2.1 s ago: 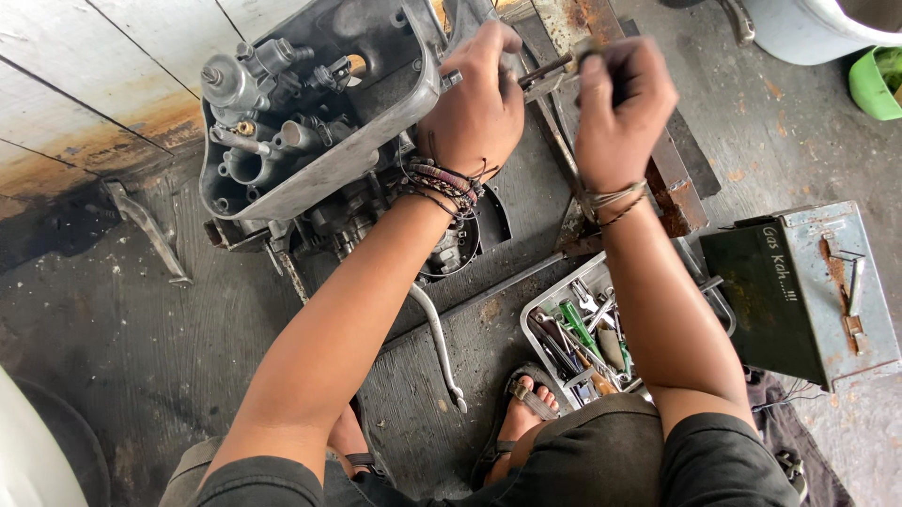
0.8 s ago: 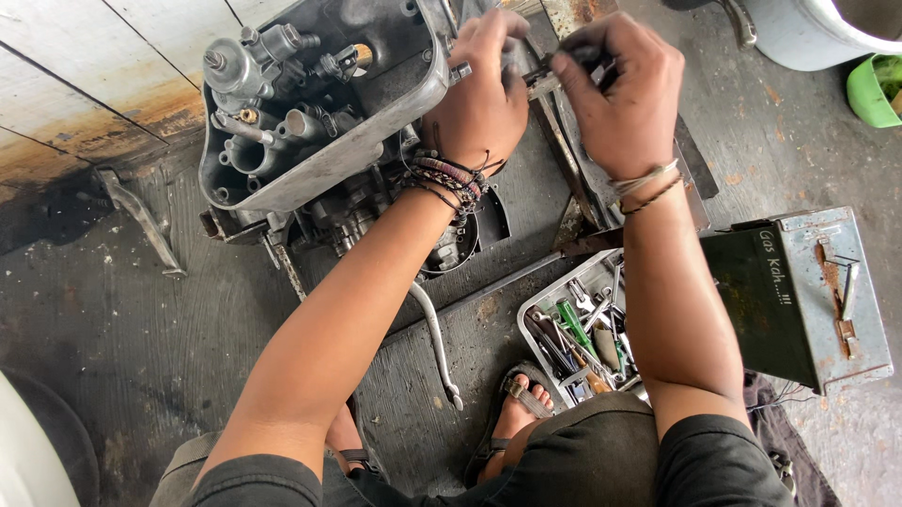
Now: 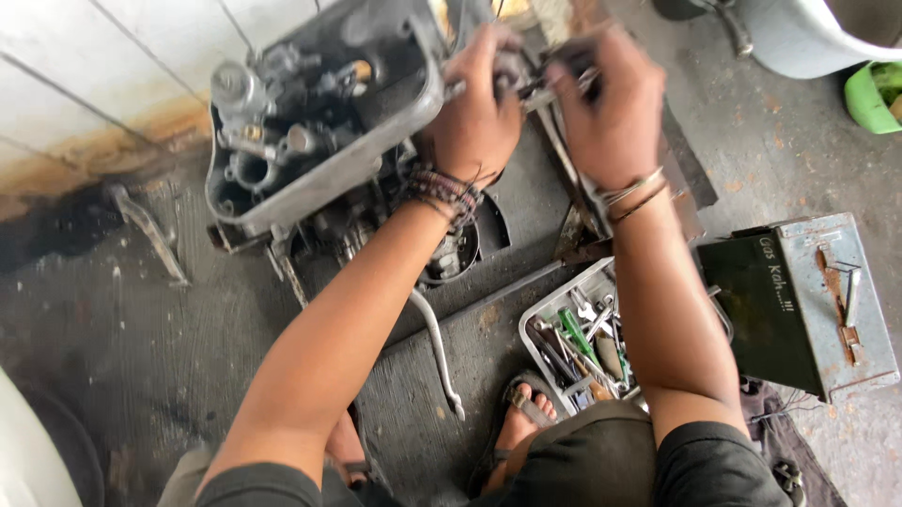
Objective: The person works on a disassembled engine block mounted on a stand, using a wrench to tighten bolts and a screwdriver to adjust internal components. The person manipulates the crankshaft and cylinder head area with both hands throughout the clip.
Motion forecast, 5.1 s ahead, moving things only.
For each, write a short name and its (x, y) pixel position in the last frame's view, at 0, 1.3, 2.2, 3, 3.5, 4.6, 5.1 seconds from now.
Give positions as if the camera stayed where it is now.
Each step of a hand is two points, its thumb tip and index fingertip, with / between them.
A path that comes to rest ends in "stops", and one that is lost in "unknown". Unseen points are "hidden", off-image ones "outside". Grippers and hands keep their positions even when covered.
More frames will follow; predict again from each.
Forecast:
dark flat scraper tool: (575, 65) (590, 69) (580, 65) (550, 22) (562, 9) hidden hidden
left hand: (491, 84)/(522, 51) (494, 83)/(519, 44) (494, 85)/(518, 46) (495, 81)/(521, 24) (503, 72)/(523, 18) (504, 81)/(510, 39) (516, 83)/(520, 50)
right hand: (556, 63)/(564, 57) (560, 61)/(569, 67) (556, 61)/(562, 71) (528, 22)/(564, 37) (535, 16)/(549, 33) unknown

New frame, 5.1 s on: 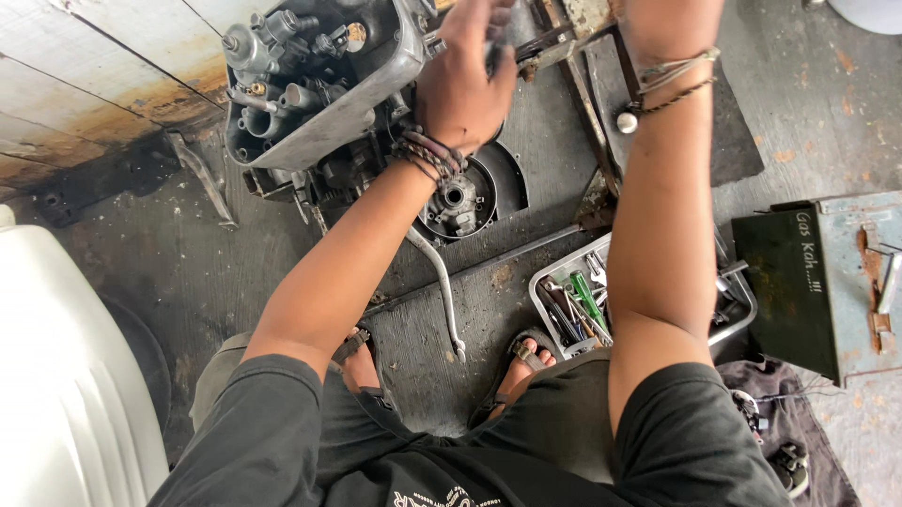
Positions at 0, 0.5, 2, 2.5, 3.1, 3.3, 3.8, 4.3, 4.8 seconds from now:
left hand: (505, 42)/(507, 9) (481, 154)/(517, 114) (504, 115)/(495, 48) (500, 126)/(492, 54) stops

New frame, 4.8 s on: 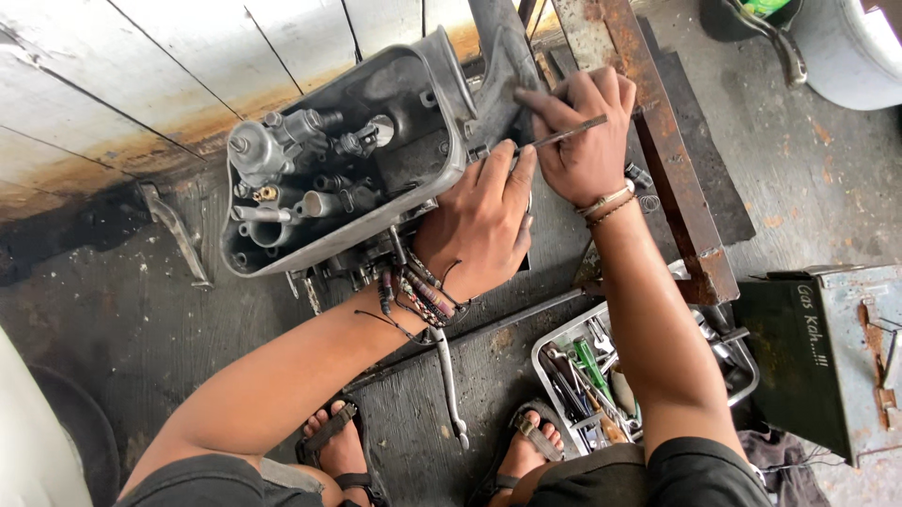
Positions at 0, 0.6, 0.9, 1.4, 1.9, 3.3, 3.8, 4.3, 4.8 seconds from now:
dark flat scraper tool: hidden hidden hidden hidden (639, 176) (494, 228) (512, 230) (490, 234) (480, 279)
left hand: (526, 217)/(531, 148) (526, 216)/(530, 148) (525, 217)/(531, 149) (524, 214)/(531, 148) (559, 262)/(570, 263) (438, 295)/(441, 213) (433, 304)/(436, 214) (415, 309)/(438, 226) (402, 307)/(425, 258)
right hand: (534, 105)/(516, 89) (536, 103)/(520, 86) (536, 109)/(519, 95) (534, 145)/(515, 127) (626, 182)/(620, 169) (480, 242)/(466, 205) (517, 237)/(475, 209) (512, 257)/(457, 194) (494, 291)/(446, 186)

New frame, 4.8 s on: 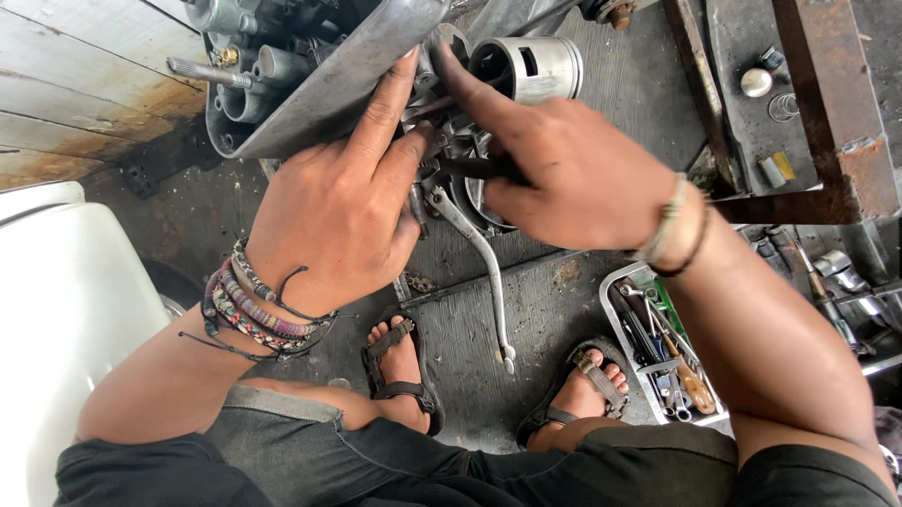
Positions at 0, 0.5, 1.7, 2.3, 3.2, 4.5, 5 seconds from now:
dark flat scraper tool: (482, 168) (464, 157) (453, 176) (466, 176) (469, 184) (461, 173) hidden
left hand: (394, 200)/(418, 142) (406, 207)/(422, 143) (409, 204)/(425, 129) (421, 215)/(449, 122) (425, 230)/(448, 130) (410, 229)/(436, 144) (408, 223)/(437, 151)
right hand: (501, 184)/(435, 42) (477, 178)/(435, 31) (467, 202)/(433, 42) (472, 199)/(431, 36) (478, 204)/(433, 50) (476, 192)/(433, 54) (467, 177)/(431, 53)

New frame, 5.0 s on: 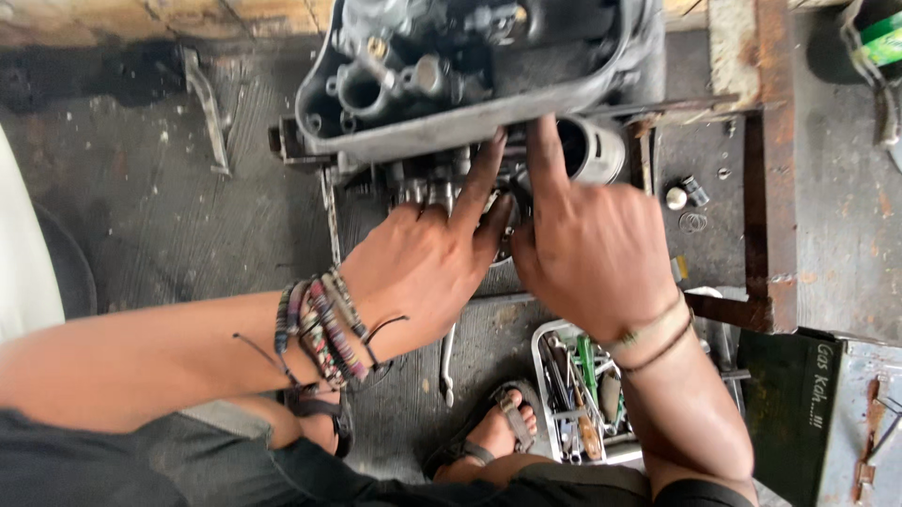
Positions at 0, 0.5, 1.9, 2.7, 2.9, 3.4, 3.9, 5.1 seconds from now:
dark flat scraper tool: hidden hidden (528, 216) (527, 226) (524, 210) (538, 232) (577, 229) (541, 183)
left hand: (460, 254)/(507, 195) (458, 245)/(503, 194) (460, 246)/(466, 236) (467, 248)/(464, 248) (470, 243)/(467, 246) (464, 265)/(476, 256) (451, 298)/(480, 271) (449, 294)/(464, 277)
right hand: (528, 227)/(544, 113) (550, 233)/(536, 118) (555, 228)/(541, 109) (546, 244)/(544, 106) (542, 232)/(546, 102) (554, 244)/(547, 110) (585, 246)/(566, 128) (536, 188)/(511, 157)

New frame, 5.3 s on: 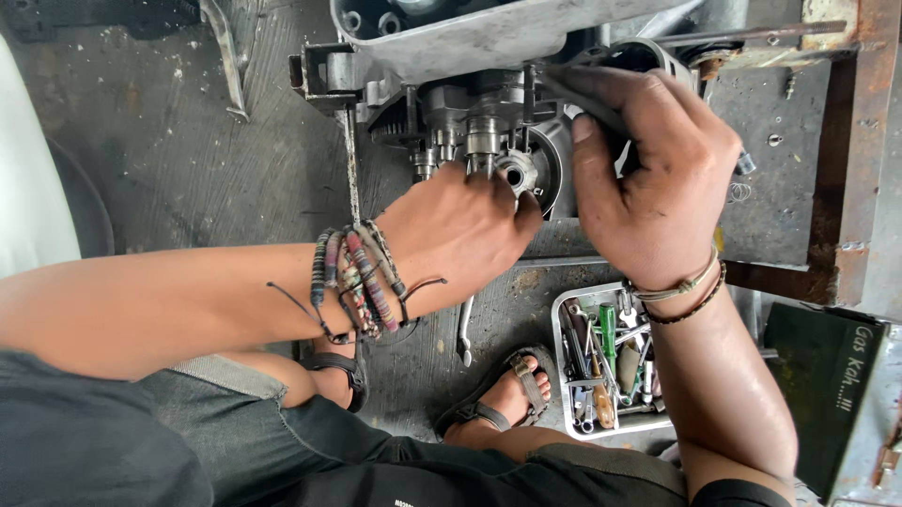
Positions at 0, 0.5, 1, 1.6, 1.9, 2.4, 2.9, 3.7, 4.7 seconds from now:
dark flat scraper tool: (598, 113) (549, 109) (548, 114) hidden hidden hidden hidden (559, 108) hidden
left hand: (504, 228)/(503, 224) (534, 229)/(512, 230) (527, 221)/(504, 236) (534, 222)/(514, 226) (526, 227)/(512, 231) (528, 232)/(507, 232) (531, 234)/(505, 236) (503, 206)/(492, 198) (517, 236)/(493, 202)
right hand: (587, 116)/(562, 84) (543, 103)/(540, 85) (536, 101)/(542, 88) (544, 98)/(551, 97) (541, 103)/(546, 90) (541, 103)/(537, 90) (542, 103)/(532, 79) (545, 105)/(532, 82) (550, 92)/(544, 86)

